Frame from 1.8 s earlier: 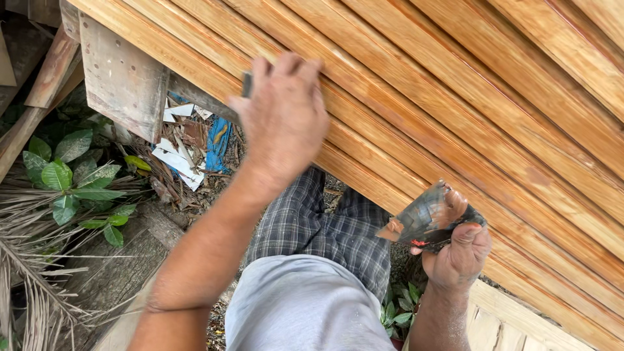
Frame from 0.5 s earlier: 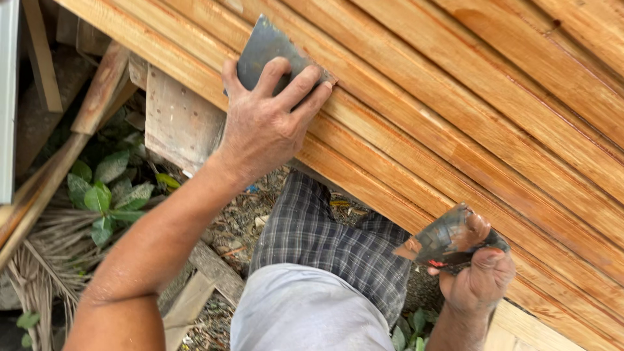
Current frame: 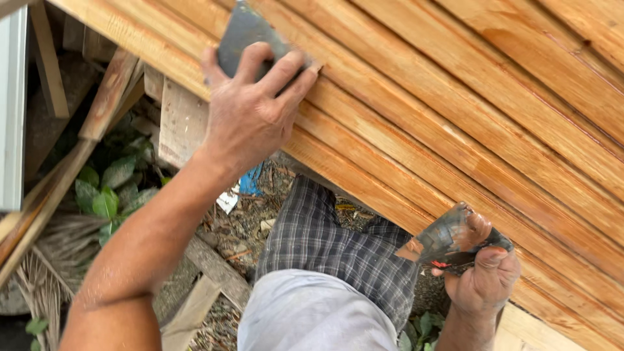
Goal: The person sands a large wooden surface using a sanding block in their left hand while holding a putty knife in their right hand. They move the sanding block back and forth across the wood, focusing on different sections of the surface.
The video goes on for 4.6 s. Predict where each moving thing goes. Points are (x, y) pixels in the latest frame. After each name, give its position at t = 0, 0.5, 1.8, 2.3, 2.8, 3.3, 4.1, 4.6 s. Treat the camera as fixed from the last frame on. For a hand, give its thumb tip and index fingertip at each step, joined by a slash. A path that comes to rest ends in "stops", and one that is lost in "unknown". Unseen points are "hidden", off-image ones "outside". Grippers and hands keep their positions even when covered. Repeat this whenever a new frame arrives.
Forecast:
flat gray metal scraper: (253, 47) (239, 39) (219, 19) outside (275, 117) (186, 93) outside outside
putty-covered scraper blade: (452, 239) (458, 241) (428, 204) (410, 193) (393, 119) (329, 83) (315, 140) (309, 146)
left hand: (298, 96)/(312, 79) (245, 38)/(248, 8) (250, 80)/(274, 59) (218, 32)/(226, 8) (290, 173)/(305, 144) (216, 164)/(239, 138) (196, 37)/(206, 2) (159, 13)/outside
right hand: (501, 254)/(472, 230) (513, 255)/(475, 227) (475, 215)/(444, 191) (456, 203)/(429, 184) (451, 125)/(411, 91) (376, 80)/(352, 55) (347, 140)/(333, 121) (343, 147)/(335, 129)

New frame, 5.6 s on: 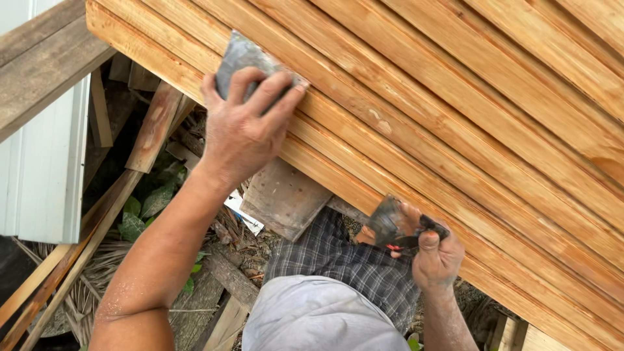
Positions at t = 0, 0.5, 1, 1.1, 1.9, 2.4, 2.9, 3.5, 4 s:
flat gray metal scraper: (252, 70) (232, 41) (352, 134) (418, 224) (402, 243) (453, 273) (481, 332) (434, 269) (411, 285)
putty-covered scraper blade: (400, 226) (404, 220) (455, 232) (486, 226) (455, 310) (458, 306) (512, 330) (523, 340) (478, 288)
left hand: (292, 104)/(300, 85) (273, 81)/(280, 63) (390, 179)/(404, 160) (431, 274)/(461, 256) (408, 237)/(405, 223) (448, 285)/(453, 273) (427, 345)/outside (395, 270)/(431, 277) (387, 290)/(412, 280)
right hand: (429, 234)/(412, 213) (437, 227)/(422, 205) (502, 241)/(467, 202) (537, 247)/(499, 203) (501, 319)/(457, 285) (506, 308)/(466, 291) (570, 330)/(505, 299) (604, 347)/(534, 318) (535, 298)/(490, 275)

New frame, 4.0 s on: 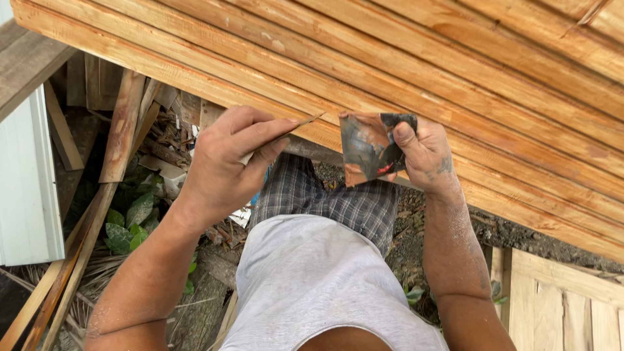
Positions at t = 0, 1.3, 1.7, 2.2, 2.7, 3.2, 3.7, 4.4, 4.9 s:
flat gray metal scraper: (293, 129) (291, 146) (225, 147) (183, 101) (183, 106) (170, 107) (182, 131) (202, 136) (151, 80)
putty-covered scraper blade: (372, 146) (353, 125) (291, 115) (308, 128) (310, 135) (308, 136) (322, 134) (360, 134) (323, 132)
left hand: (279, 141)/(289, 121) (306, 184)/(324, 172) (243, 182)/(261, 163) (217, 115)/(215, 102) (221, 118)/(222, 101) (213, 110)/(215, 99) (228, 118)/(230, 105) (243, 118)/(243, 108) (189, 97)/(189, 82)
right hand: (402, 128)/(385, 138) (381, 116)/(354, 103) (317, 106)/(309, 112) (330, 123)/(319, 115) (332, 127)/(321, 124) (331, 126)/(321, 123) (342, 123)/(330, 115) (386, 129)/(367, 137) (340, 121)/(330, 114)

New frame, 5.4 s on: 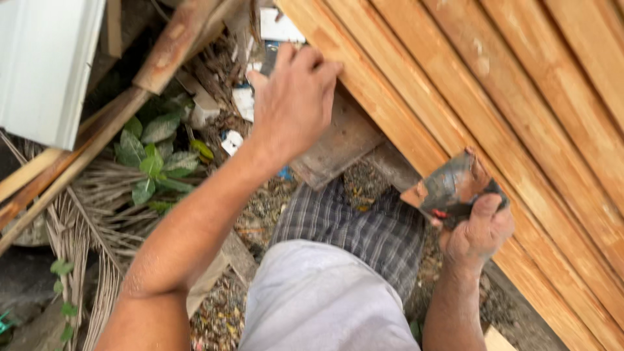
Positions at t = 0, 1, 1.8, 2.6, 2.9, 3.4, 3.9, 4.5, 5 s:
flat gray metal scraper: (271, 59) outside outside outside outside outside outside outside (254, 27)
putty-covered scraper blade: (453, 189) (424, 164) (399, 141) (399, 133) (393, 128) (390, 117) (398, 134) (399, 132) (463, 153)
left hand: (333, 82)/(335, 71) outside outside outside outside outside outside outside unknown
right hand: (495, 195)/(469, 174) (462, 169)/(444, 146) (437, 142)/(418, 119) (433, 132)/(416, 118) (426, 127)/(410, 109) (431, 120)/(407, 118) (432, 133)/(413, 121) (432, 131)/(415, 117) (511, 168)/(488, 135)

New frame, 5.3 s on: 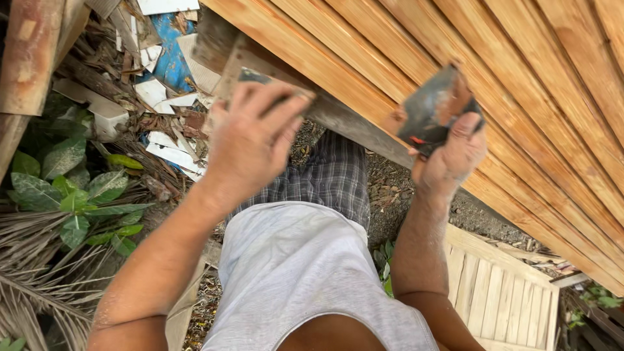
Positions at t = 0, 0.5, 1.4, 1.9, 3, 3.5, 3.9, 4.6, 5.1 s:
flat gray metal scraper: (265, 88) (365, 175) (309, 98) hidden (524, 224) (467, 285) (473, 241) (558, 0) outside
putty-covered scraper blade: (436, 110) (443, 148) (459, 163) (460, 164) (554, 183) (535, 232) (548, 209) (537, 165) (537, 158)
left hand: (299, 120)/(308, 99) (394, 193)/(402, 176) (340, 125)/(349, 106) (307, 89)/(304, 74) (526, 247)/(536, 227) (474, 304)/(513, 300) (483, 277)/(501, 253) (550, 51)/(581, 32) (542, 25)/(574, 8)
right hand: (479, 121)/(446, 112) (482, 155)/(449, 141) (495, 172)/(463, 153) (495, 169)/(468, 162) (601, 182)/(566, 160) (597, 236)/(562, 227) (598, 220)/(559, 196) (564, 182)/(545, 171) (564, 171)/(545, 156)

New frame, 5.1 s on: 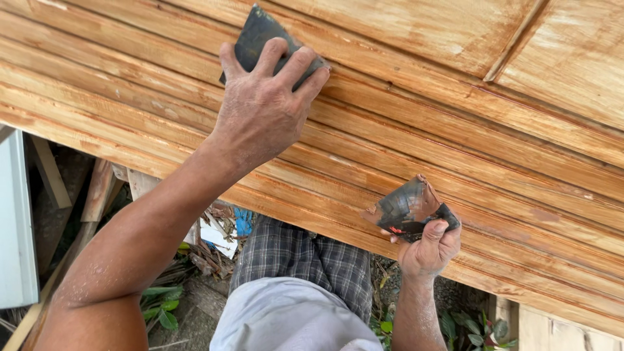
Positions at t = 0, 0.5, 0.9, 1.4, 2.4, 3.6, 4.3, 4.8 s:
flat gray metal scraper: (271, 51) (245, 29) (215, 27) (213, 27) (208, 26) (93, 21) hidden hidden
putty-covered scraper blade: (411, 210) (414, 207) (415, 208) (415, 209) (393, 208) (358, 192) (360, 190) (363, 196)
left hand: (304, 89)/(323, 66) (282, 77)/(296, 57) (260, 74)/(273, 51) (229, 38)/(234, 21) (254, 75)/(264, 51) (168, 54)/(171, 34) (151, 8)/(174, 13) (143, 17)/(157, 16)
right hand: (441, 223)/(430, 204) (445, 225)/(433, 202) (444, 224)/(431, 201) (448, 224)/(436, 202) (421, 221)/(411, 202) (386, 202)/(377, 188) (387, 200)/(377, 195) (392, 209)/(383, 195)

